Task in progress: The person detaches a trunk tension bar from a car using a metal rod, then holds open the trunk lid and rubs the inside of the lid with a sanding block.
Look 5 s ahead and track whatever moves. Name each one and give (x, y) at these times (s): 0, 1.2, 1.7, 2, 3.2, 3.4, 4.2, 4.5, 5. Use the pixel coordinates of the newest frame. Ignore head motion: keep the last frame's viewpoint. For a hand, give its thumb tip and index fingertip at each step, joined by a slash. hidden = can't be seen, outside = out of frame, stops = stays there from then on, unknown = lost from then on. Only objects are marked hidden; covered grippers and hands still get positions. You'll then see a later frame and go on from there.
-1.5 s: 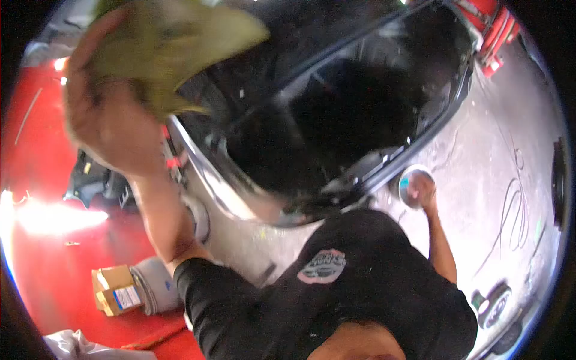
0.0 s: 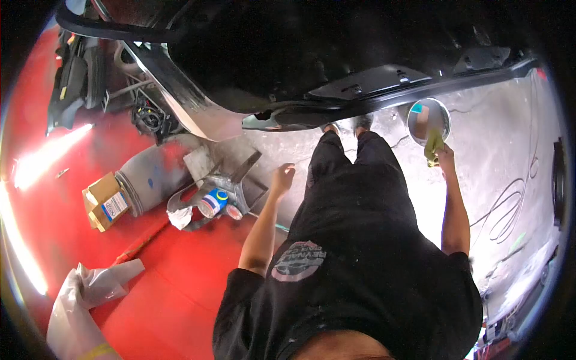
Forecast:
yellow-green cloth: (434, 146) (309, 71) (312, 72) (358, 60) hidden hidden hidden hidden hidden
T-handle metal wrench rod: hidden hidden hidden hidden (225, 189) (225, 189) (223, 192) (211, 186) (185, 201)
left hand: (292, 169)/(292, 165) (285, 183)/(287, 181) (286, 180)/(287, 178) (293, 176)/(295, 174) (249, 201)/(251, 201) (231, 198)/(233, 198) (230, 191)/(232, 193) (228, 189)/(227, 188) (171, 209)/(170, 200)
right hand: (437, 150)/(435, 143) (292, 73)/(290, 69) (302, 81)/(301, 79) (373, 70)/(360, 61) (361, 186)/(362, 183) (326, 191)/(331, 187) (270, 197)/(274, 188) (253, 200)/(253, 187) (188, 203)/(179, 185)

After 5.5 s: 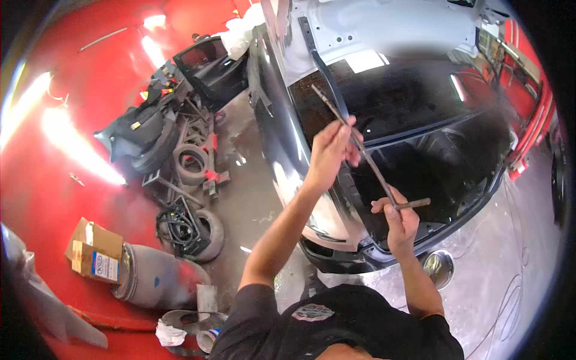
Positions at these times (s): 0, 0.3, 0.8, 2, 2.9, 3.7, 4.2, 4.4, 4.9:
T-handle metal wrench rod: (362, 148) (346, 86) (323, 64) (322, 59) (308, 56) (312, 55) (327, 57) (320, 59) (318, 60)
left hand: (345, 127)/(355, 123) (326, 61)/(336, 64) (318, 49)/(329, 54) (322, 50)/(329, 52) (379, 52)/(386, 54) (373, 37)/(376, 55) (311, 67)/(334, 65) (342, 53)/(354, 60) (339, 55)/(351, 61)
right hand: (389, 205)/(385, 187) (381, 126)/(372, 120) (364, 89)/(357, 91) (352, 78)/(355, 76) (360, 88)/(361, 77) (366, 89)/(367, 83) (386, 83)/(362, 59) (376, 85)/(357, 55) (359, 82)/(365, 73)

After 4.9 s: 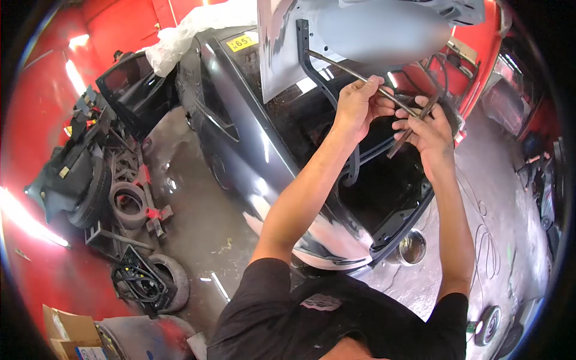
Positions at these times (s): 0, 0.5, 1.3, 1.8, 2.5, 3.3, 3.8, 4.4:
T-handle metal wrench rod: (371, 84) (365, 81) (367, 84) (376, 73) (369, 58) (360, 42) (379, 46) (377, 41)
left hand: (372, 75)/(382, 83) (367, 76)/(376, 83) (364, 75)/(371, 71) (377, 64)/(381, 70) (367, 47)/(373, 54) (419, 39)/(400, 18) (457, 33)/(449, 30) (259, 77)/(248, 77)
right hand: (413, 115)/(412, 104) (441, 130)/(446, 107) (422, 132)/(421, 119) (431, 122)/(427, 110) (426, 102)/(419, 90) (422, 71)/(405, 59) (427, 75)/(421, 67) (432, 65)/(431, 31)

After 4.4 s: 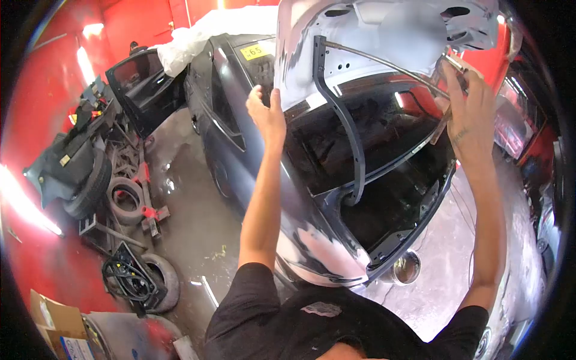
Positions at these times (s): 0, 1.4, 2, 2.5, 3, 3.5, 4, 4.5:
T-handle metal wrench rod: (396, 67) (412, 86) (418, 124) (403, 131) (384, 112) (377, 108) (383, 99) (405, 108)
left hand: (273, 90)/(261, 89) (298, 73)/(296, 60) (327, 47)/(328, 44) (319, 70)/(326, 68) (314, 72)/(315, 64) (281, 97)/(283, 109) stops
right hand: (446, 95)/(449, 62) (445, 120)/(436, 106) (455, 172)/(454, 163) (442, 176)/(441, 167) (423, 149)/(419, 140) (423, 140)/(419, 125) (419, 136)/(410, 127) (433, 162)/(432, 152)

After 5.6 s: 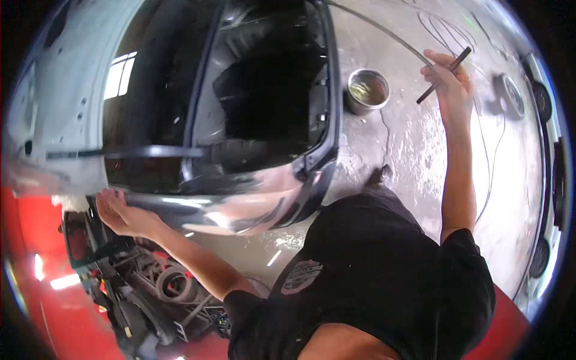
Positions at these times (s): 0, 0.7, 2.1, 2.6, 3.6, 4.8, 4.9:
T-handle metal wrench rod: (389, 33) (464, 21) outside outside outside stops
left hand: (107, 197)/(103, 193) (379, 97)/(376, 99) outside outside outside outside outside
right hand: (439, 69)/(432, 57) (476, 51)/(470, 49) outside outside outside outside outside

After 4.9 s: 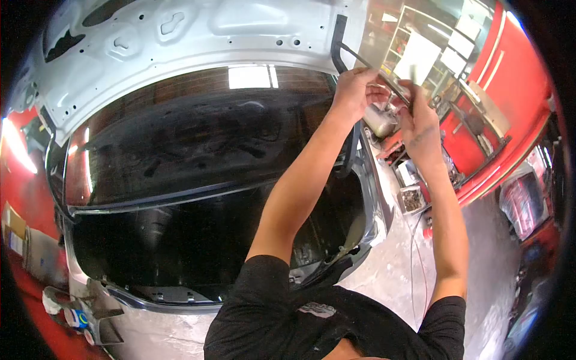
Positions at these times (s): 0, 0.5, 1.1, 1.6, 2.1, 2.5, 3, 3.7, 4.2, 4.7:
T-handle metal wrench rod: (378, 74) (379, 82) (376, 80) (379, 81) (380, 77) (373, 76) (378, 80) (401, 71) (396, 58) (388, 54)
left hand: (376, 70)/(379, 75) (373, 71)/(379, 73) (368, 65)/(374, 69) (373, 65)/(378, 67) (351, 65)/(353, 70) (306, 49)/(303, 64) (305, 50)/(304, 59) stops
right hand: (402, 111)/(404, 89) (413, 132)/(422, 113) (403, 124)/(393, 110) (409, 121)/(426, 109) (406, 109)/(424, 91) (394, 123)/(387, 109) (401, 123)/(395, 108) (424, 105)/(419, 96) (423, 89)/(417, 81) (420, 89)/(414, 81)

